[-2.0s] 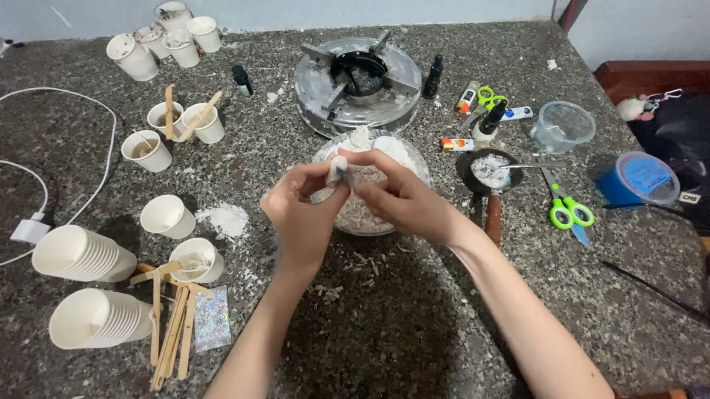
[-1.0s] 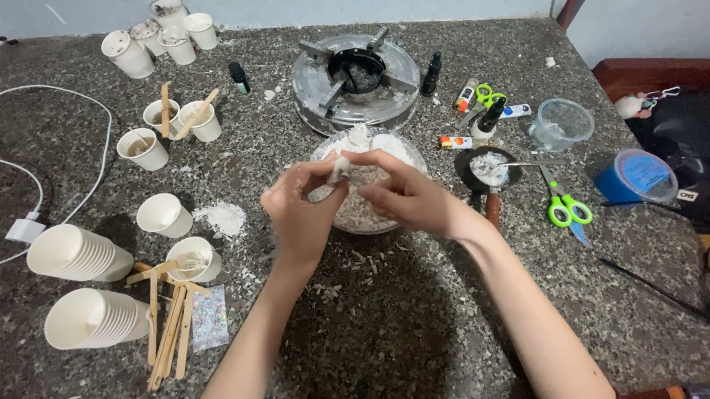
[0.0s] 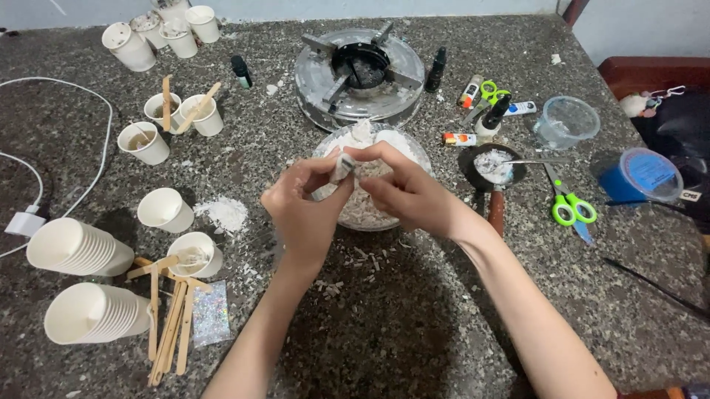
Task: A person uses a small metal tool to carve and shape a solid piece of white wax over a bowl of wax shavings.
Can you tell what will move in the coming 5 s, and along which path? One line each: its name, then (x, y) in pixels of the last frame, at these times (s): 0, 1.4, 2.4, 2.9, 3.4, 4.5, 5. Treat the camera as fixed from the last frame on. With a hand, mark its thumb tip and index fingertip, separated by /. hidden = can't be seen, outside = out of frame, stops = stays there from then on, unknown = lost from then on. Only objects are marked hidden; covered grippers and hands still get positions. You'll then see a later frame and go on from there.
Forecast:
small white wax piece: (342, 167) (343, 169) (349, 164) (346, 158) (348, 163) (357, 162) (362, 165)
small metal carving tool: (352, 167) (360, 168) (368, 161) (372, 161) (373, 165) (379, 161) (387, 174)
left hand: (352, 167)/(336, 162) (357, 171)/(340, 162) (363, 170)/(349, 152) (361, 161)/(346, 147) (367, 167)/(351, 147) (369, 175)/(359, 147) (368, 178)/(360, 149)
right hand: (367, 183)/(347, 163) (373, 176)/(351, 162) (381, 175)/(366, 153) (389, 175)/(375, 149) (379, 180)/(367, 153) (394, 173)/(375, 145) (401, 183)/(381, 156)

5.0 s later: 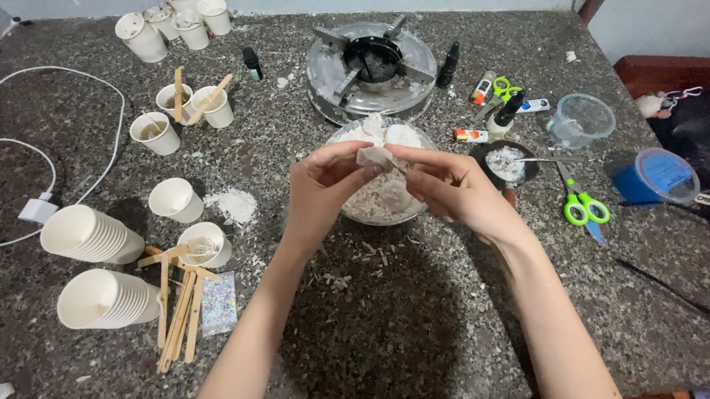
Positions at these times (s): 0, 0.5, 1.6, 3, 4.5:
right hand: (413, 177)/(393, 149) (401, 176)/(386, 153) (402, 174)/(387, 151) (399, 180)/(382, 149) (400, 182)/(382, 156)

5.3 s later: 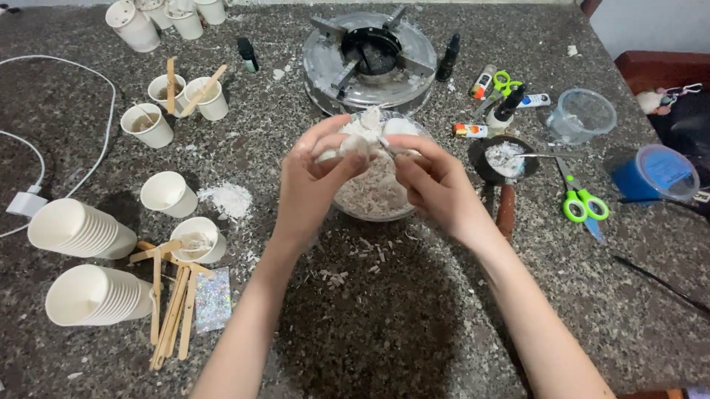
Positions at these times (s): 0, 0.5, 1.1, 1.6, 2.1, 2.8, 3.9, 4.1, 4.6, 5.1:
small metal carving tool: (387, 149) (381, 161) (382, 158) (378, 166) (377, 162) (385, 157) (394, 162) (394, 147) (382, 159) (384, 162)
left hand: (365, 155)/(353, 118) (378, 166)/(365, 135) (377, 168)/(365, 141) (372, 167)/(360, 142) (371, 165)/(361, 142) (372, 167)/(364, 146) (364, 159)/(356, 130) (366, 160)/(354, 128) (375, 168)/(362, 140) (369, 160)/(362, 141)
right hand: (402, 161)/(380, 141) (390, 173)/(374, 136) (395, 176)/(378, 141) (390, 179)/(376, 142) (396, 173)/(377, 141) (401, 172)/(382, 145) (408, 166)/(379, 143) (403, 166)/(388, 137) (395, 171)/(383, 135) (397, 176)/(377, 137)

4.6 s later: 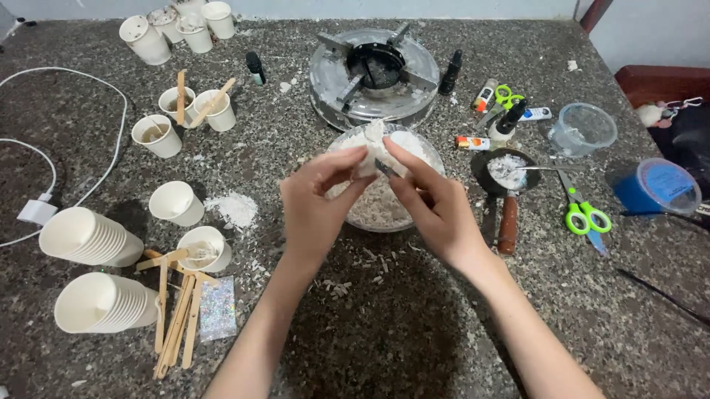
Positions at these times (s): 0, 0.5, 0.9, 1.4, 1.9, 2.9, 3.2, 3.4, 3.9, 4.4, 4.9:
right hand: (399, 181)/(387, 146) (401, 185)/(381, 148) (405, 183)/(385, 147) (405, 182)/(385, 142) (410, 181)/(387, 158) (406, 176)/(384, 162) (408, 177)/(388, 156) (409, 177)/(386, 158) (399, 186)/(377, 150) stops

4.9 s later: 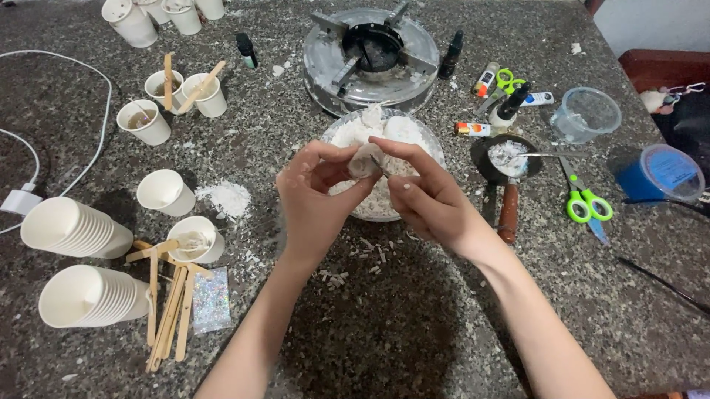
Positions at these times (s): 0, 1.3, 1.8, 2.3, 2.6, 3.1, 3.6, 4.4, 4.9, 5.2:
small white wax piece: (365, 162) (361, 159) (358, 149) (361, 151) stops
small metal carving tool: (382, 167) (386, 157) (388, 163) (387, 169) (394, 166) (394, 166) (388, 173) (391, 168) (385, 174) (396, 166)
left hand: (384, 168)/(360, 154) (379, 168)/(360, 155) (374, 168)/(357, 128) (371, 170)/(360, 120) (369, 170)/(360, 121) (371, 171)/(362, 121) (369, 168)/(362, 122) (370, 171)/(363, 127) stops

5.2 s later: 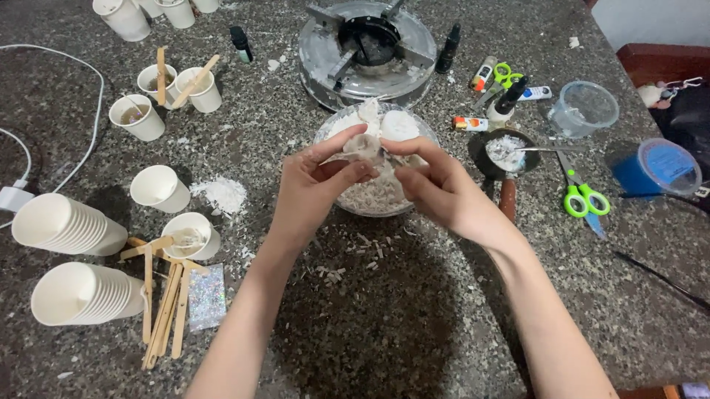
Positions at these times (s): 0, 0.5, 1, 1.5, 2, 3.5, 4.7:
small metal carving tool: (394, 161) (396, 161) (390, 167) (382, 175) (383, 170) (380, 150) (380, 160)
left hand: (370, 165)/(362, 122) (375, 170)/(367, 128) (371, 166)/(363, 124) (367, 165)/(361, 124) (366, 164)/(358, 126) (357, 153)/(356, 128) (359, 158)/(362, 129)

